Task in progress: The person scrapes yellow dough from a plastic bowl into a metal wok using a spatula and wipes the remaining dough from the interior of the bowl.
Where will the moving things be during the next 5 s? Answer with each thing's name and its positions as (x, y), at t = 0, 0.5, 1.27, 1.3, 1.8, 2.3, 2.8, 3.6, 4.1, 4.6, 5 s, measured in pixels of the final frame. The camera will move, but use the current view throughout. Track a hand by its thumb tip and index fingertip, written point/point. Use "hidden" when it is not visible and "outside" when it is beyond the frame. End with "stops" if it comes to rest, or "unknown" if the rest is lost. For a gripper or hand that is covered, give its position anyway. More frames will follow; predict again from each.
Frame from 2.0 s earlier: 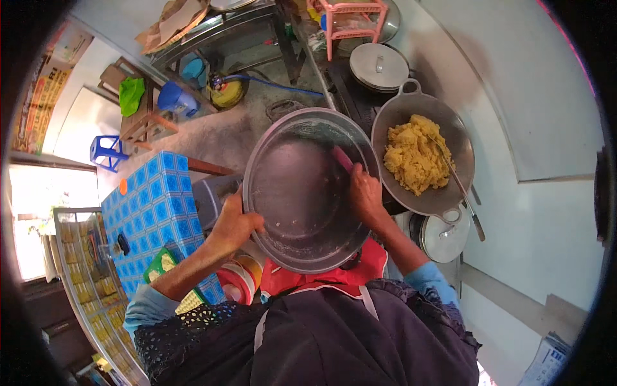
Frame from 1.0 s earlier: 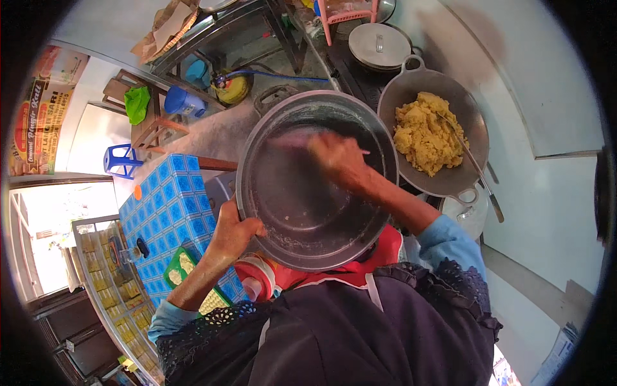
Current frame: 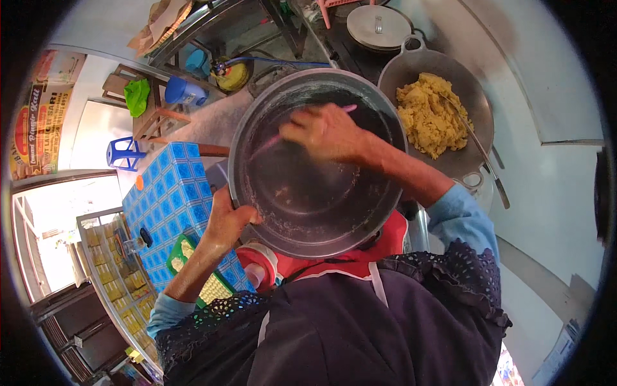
gray plastic bowl: (316, 166) (312, 172) (301, 177) (300, 176) (299, 172) (304, 171) (303, 176) (312, 180) (314, 181) (311, 179) (316, 177)
pink plastic spatula: (287, 133) (308, 193) (344, 218) (346, 215) (358, 170) (381, 188) (350, 214) (336, 132) (338, 141) (315, 159) (306, 142)
left hand: (255, 216)/(261, 194) (257, 221)/(263, 198) (269, 227)/(270, 206) (268, 226)/(268, 202) (263, 228)/(256, 186) (265, 222)/(265, 191) (265, 225)/(266, 197) (274, 227)/(272, 189) (273, 226)/(271, 186) (271, 230)/(268, 190) (271, 229)/(271, 194)
right hand: (297, 161)/(291, 154) (314, 200)/(305, 193) (355, 227)/(356, 223) (356, 222)/(354, 215) (363, 178)/(362, 164) (387, 185)/(386, 182) (365, 214)/(360, 213) (346, 144)/(347, 140) (341, 152)/(341, 148) (322, 167)/(319, 160) (313, 159)/(308, 150)

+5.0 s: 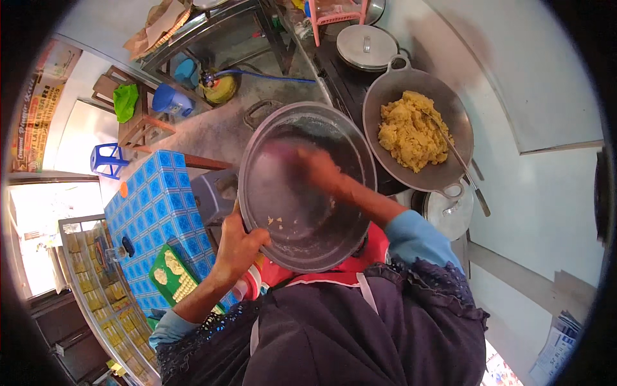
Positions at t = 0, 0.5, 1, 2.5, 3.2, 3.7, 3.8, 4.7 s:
pink plastic spatula: (295, 154) (292, 196) (292, 202) (328, 194) (308, 169) (304, 164) (276, 173) (259, 173)
left hand: (263, 237)/(262, 203) (261, 236)/(261, 201) (261, 235)/(260, 202) (262, 225)/(259, 181) (263, 224)/(264, 200) (260, 227)/(259, 204) (260, 228)/(260, 205) (252, 235)/(253, 211)
right hand: (301, 171)/(297, 162) (301, 189)/(298, 182) (301, 198)/(301, 192) (327, 198)/(317, 190) (300, 185)/(305, 180) (297, 177)/(300, 172) (282, 186)/(287, 181) (269, 182)/(271, 183)

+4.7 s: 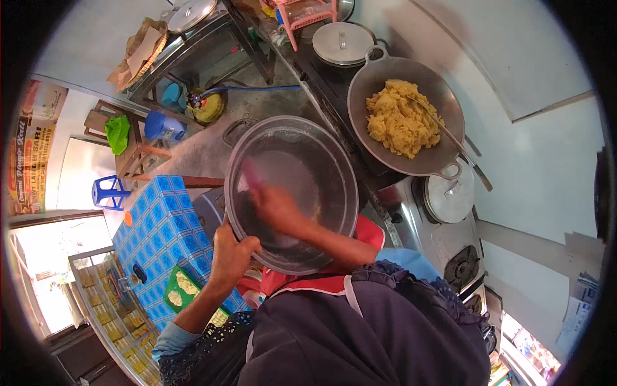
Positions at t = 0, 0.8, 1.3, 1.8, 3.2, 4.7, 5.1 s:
gray plastic bowl: (292, 193) (251, 197) (276, 177) (331, 144) (389, 115) (388, 112) (382, 114)
pink plastic spatula: (255, 183) (306, 174) (329, 180) (351, 140) (359, 172) (372, 154) (348, 187)
left hand: (253, 244)/(251, 221) (215, 217)/(218, 187) (240, 194)/(243, 164) (285, 164)/(283, 128) (365, 122)/(341, 101) (364, 130)/(333, 90) (357, 132)/(336, 107)
right hand: (265, 190)/(267, 191) (314, 177)/(315, 170) (328, 182)/(328, 174) (351, 148)/(353, 144) (367, 175)/(363, 169) (381, 157)/(378, 150) (355, 191)/(359, 191)

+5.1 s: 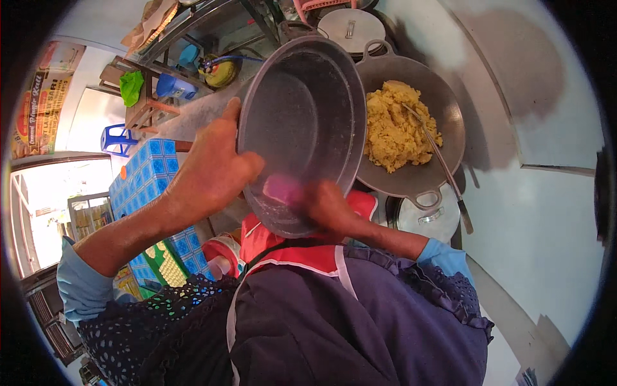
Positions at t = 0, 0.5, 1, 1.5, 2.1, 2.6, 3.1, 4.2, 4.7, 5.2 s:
gray plastic bowl: (302, 136) (302, 131) (305, 129) (303, 129) (317, 121) (319, 117) (331, 118) (330, 124) (325, 123) (327, 112)
pink plastic spatula: (293, 193) (269, 177) (406, 116) (342, 159) (376, 100) (379, 129) (326, 55) (312, 110) (345, 117) (284, 140)
left hand: (252, 159)/(252, 124) (248, 153)/(251, 120) (249, 153)/(257, 114) (250, 153)/(257, 115) (260, 141)/(264, 109) (263, 132)/(266, 97) (272, 135)/(280, 101) (261, 150)/(274, 95) (262, 147)/(272, 93) (263, 147)/(266, 94)
right hand: (297, 200)/(305, 199) (272, 172)/(276, 189) (414, 136)/(412, 129) (356, 151)/(349, 145) (390, 129)/(388, 117) (379, 158)/(380, 137) (349, 67)/(338, 53) (340, 109)/(330, 103) (348, 112)/(342, 107) (299, 146)/(295, 143)

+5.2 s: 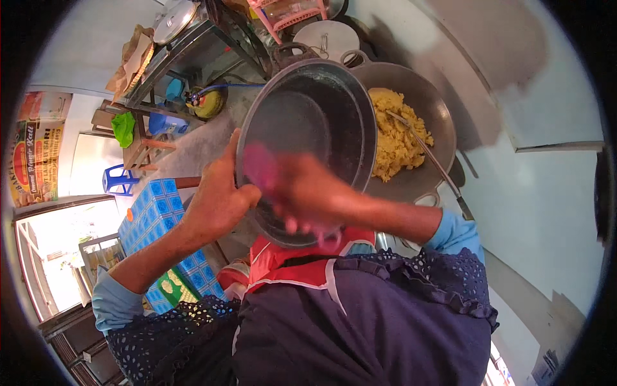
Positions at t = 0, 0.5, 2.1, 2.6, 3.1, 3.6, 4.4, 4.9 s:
gray plastic bowl: (307, 147) (299, 154) (319, 154) (318, 156) (318, 156) (322, 156) (331, 162) (328, 161)
pink plastic spatula: (272, 179) (285, 207) (335, 127) (322, 136) (337, 145) (328, 196) (341, 185) (379, 148)
left hand: (252, 192)/(246, 138) (252, 188)/(249, 148) (270, 186)/(253, 133) (271, 186)/(252, 137) (272, 185)/(254, 133) (277, 191)/(252, 139) (284, 202)/(256, 151) (279, 204)/(253, 153)
right hand: (287, 182)/(283, 179) (302, 221)/(294, 208) (347, 140)/(340, 133) (335, 154)/(337, 152) (346, 146)/(344, 141) (336, 202)/(337, 196) (347, 192)/(348, 183) (373, 163)/(376, 156)

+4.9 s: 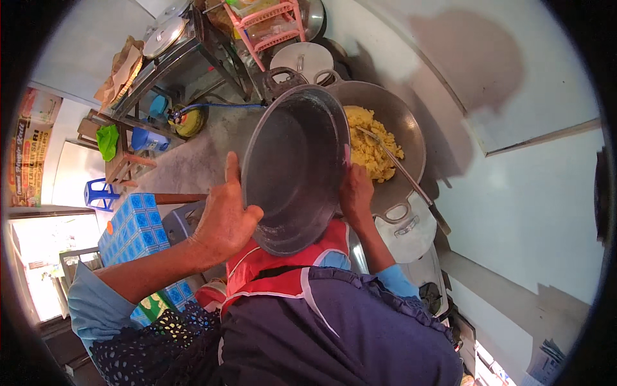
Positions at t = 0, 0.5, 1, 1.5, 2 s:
pink plastic spatula: (348, 161) (345, 168) (342, 170) (334, 149) (355, 156)
right hand: (343, 176)/(346, 169) (343, 184)/(346, 174) (341, 183)/(344, 163) (340, 161)/(341, 157) (361, 164)/(360, 166)

